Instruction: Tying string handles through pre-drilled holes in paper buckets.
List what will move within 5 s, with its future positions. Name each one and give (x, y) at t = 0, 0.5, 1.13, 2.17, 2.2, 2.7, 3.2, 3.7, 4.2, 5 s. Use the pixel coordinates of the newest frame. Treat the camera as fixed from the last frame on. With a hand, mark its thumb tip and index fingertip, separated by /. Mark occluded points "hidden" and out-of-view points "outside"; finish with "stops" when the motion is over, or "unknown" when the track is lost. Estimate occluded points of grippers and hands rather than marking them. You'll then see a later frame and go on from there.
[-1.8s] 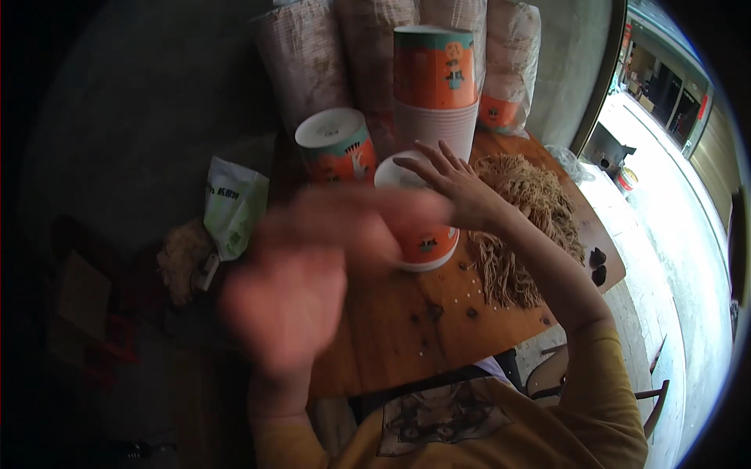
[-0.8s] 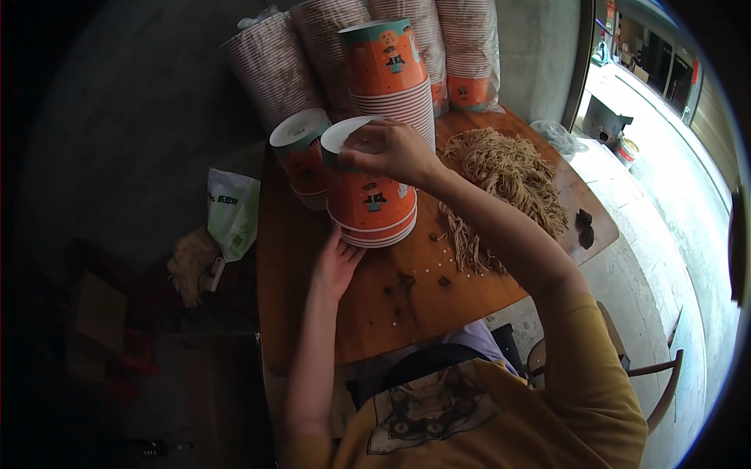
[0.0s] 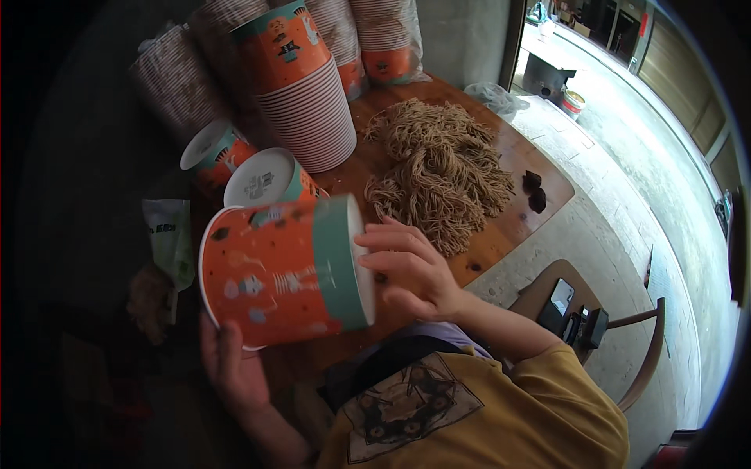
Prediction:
orange and teal paper bucket: (285, 272) (261, 282) (263, 290) (268, 287) (268, 287) (268, 287) (253, 301) stops
piece of tan string: hidden hidden (374, 230) (361, 330) (364, 328) (348, 318) (333, 296) (292, 307) (283, 317) (300, 321)
left hand: (221, 323)/(217, 291) (282, 322)/(276, 310) (310, 323)/(298, 304) (308, 399)/(287, 383) (307, 395)/(287, 379) (300, 311)/(280, 292) (250, 322)/(242, 291) (226, 332)/(227, 304) (243, 329)/(250, 307) (262, 327)/(267, 306)
right hand: (389, 288)/(371, 255) (447, 226)/(442, 216) (364, 289)/(359, 276) (324, 405)/(314, 385) (325, 400)/(314, 379) (350, 322)/(355, 314) (337, 297)/(343, 297) (296, 308)/(299, 306) (288, 315)/(289, 308) (300, 323)/(300, 311)

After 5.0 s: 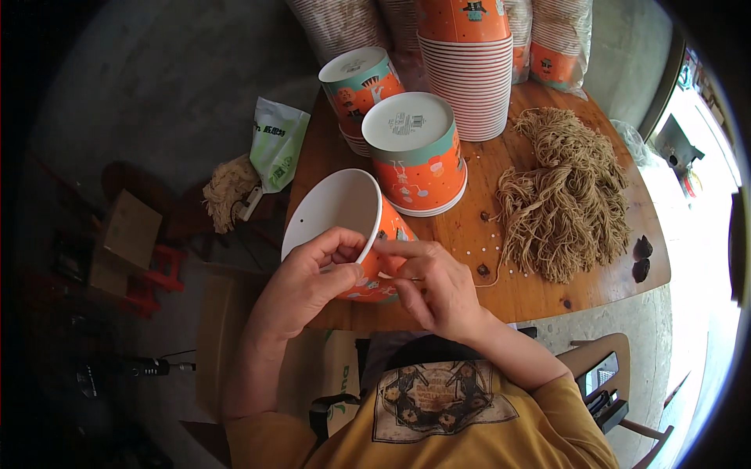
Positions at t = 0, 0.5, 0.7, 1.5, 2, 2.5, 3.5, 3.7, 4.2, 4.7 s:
orange and teal paper bucket: (350, 236) (352, 234) (353, 237) (352, 238) (357, 238) (358, 233) (380, 233) (395, 231) (406, 233) (421, 217)
piece of tan string: (398, 279) (393, 272) (392, 257) (392, 258) (412, 253) (421, 249) (425, 226) (442, 228) (456, 228) (462, 225)
left hand: (357, 268)/(371, 250) (361, 267)/(371, 249) (365, 271)/(376, 249) (378, 276)/(389, 244) (402, 254)/(405, 257) (411, 252)/(405, 248) (433, 225)/(439, 229) (445, 232)/(454, 234) (455, 228)/(464, 230) (462, 232)/(469, 237)
right hand: (395, 280)/(405, 270) (398, 281)/(409, 272) (395, 264)/(407, 261) (397, 263)/(410, 259) (414, 257)/(420, 259) (423, 252)/(424, 256) (440, 232)/(438, 229) (428, 206)/(428, 202) (446, 210)/(446, 207) (465, 201)/(467, 187)

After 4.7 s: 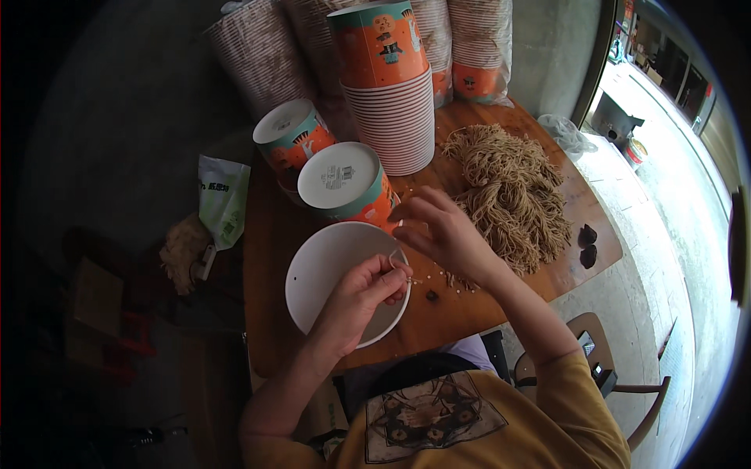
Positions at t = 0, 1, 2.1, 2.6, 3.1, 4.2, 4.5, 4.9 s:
piece of tan string: (400, 265) (416, 263) hidden (413, 272) (416, 276) (413, 278) stops
left hand: (401, 271)/(409, 274) (408, 274)/(410, 267) (416, 287)/(433, 271) (393, 270)/(401, 247) (409, 279)/(412, 266) (406, 282)/(405, 270) stops
right hand: (400, 242)/(400, 228) (425, 285)/(425, 269) (422, 286)/(427, 264) (420, 281)/(428, 274) (422, 285)/(430, 277) (419, 287)/(427, 281) stops

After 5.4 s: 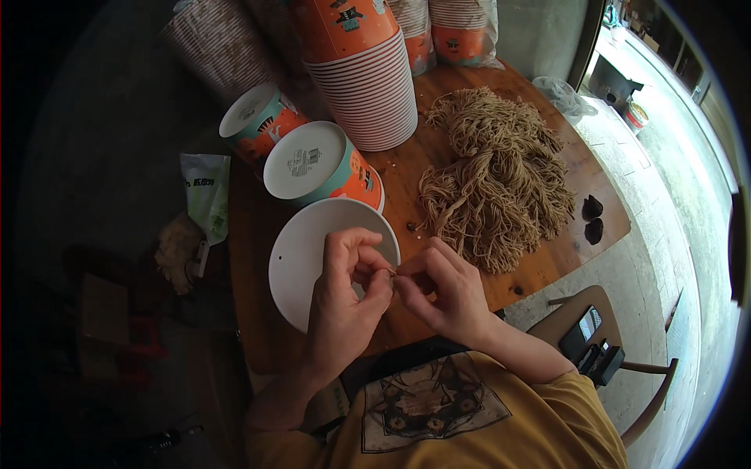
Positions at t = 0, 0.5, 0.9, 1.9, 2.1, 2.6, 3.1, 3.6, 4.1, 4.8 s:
piece of tan string: (392, 273) (400, 269) (398, 269) (403, 273) (401, 276) (409, 279) (408, 282) (406, 286) (403, 287) (412, 284)
left hand: (386, 273)/(374, 240) (392, 272)/(376, 230) (397, 268)/(379, 232) (395, 273)/(386, 240) (394, 275)/(387, 240) (401, 285)/(393, 251) (401, 283)/(394, 249) (398, 285)/(395, 249) (398, 278)/(392, 251) (403, 285)/(392, 253)
right hand: (401, 281)/(407, 274) (407, 270)/(414, 265) (416, 276)/(411, 263) (408, 280)/(410, 272) (408, 277)/(411, 270) (413, 280)/(420, 276) (417, 283)/(421, 272) (411, 292)/(417, 279) (412, 292)/(418, 283) (413, 293)/(421, 286)

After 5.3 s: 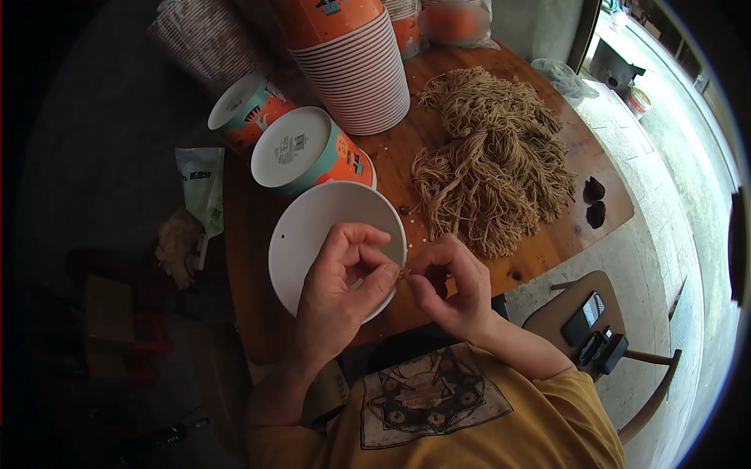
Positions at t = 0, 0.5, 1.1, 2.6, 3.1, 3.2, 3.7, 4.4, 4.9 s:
piece of tan string: (404, 272) (401, 276) (399, 273) (404, 275) (404, 262) (404, 266) (407, 261) (418, 252) (417, 250)
left hand: (393, 270)/(382, 237) (390, 269)/(382, 236) (391, 268)/(381, 235) (397, 265)/(390, 238) (397, 261)/(392, 236) (395, 258)/(391, 237) (399, 252)/(395, 234) (409, 263)/(400, 257) (408, 262)/(401, 257)
right hand: (411, 279)/(416, 267) (412, 279)/(418, 272) (409, 279)/(411, 266) (411, 285)/(415, 272) (415, 264)/(412, 258) (418, 260)/(410, 255) (417, 264)/(418, 253) (427, 242)/(420, 247) (430, 235)/(426, 236)

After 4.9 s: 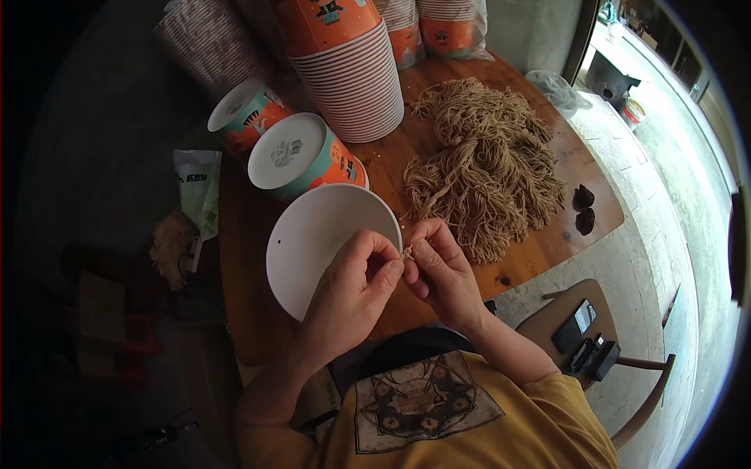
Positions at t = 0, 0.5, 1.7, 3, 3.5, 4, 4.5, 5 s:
piece of tan string: (406, 253) (410, 257) (414, 262) (407, 270) (403, 269) (400, 263) (403, 259) (394, 263)
left hand: (397, 265)/(390, 260) (398, 265)/(391, 259) (398, 270)/(393, 258) (394, 274)/(387, 263) (391, 267)/(385, 259) (393, 264)/(388, 258) (395, 262)/(394, 258) (369, 245)/(378, 245)
right hand: (419, 240)/(415, 240) (434, 231)/(409, 242) (434, 240)/(430, 251) (417, 260)/(412, 263) (410, 266)/(414, 259) stops

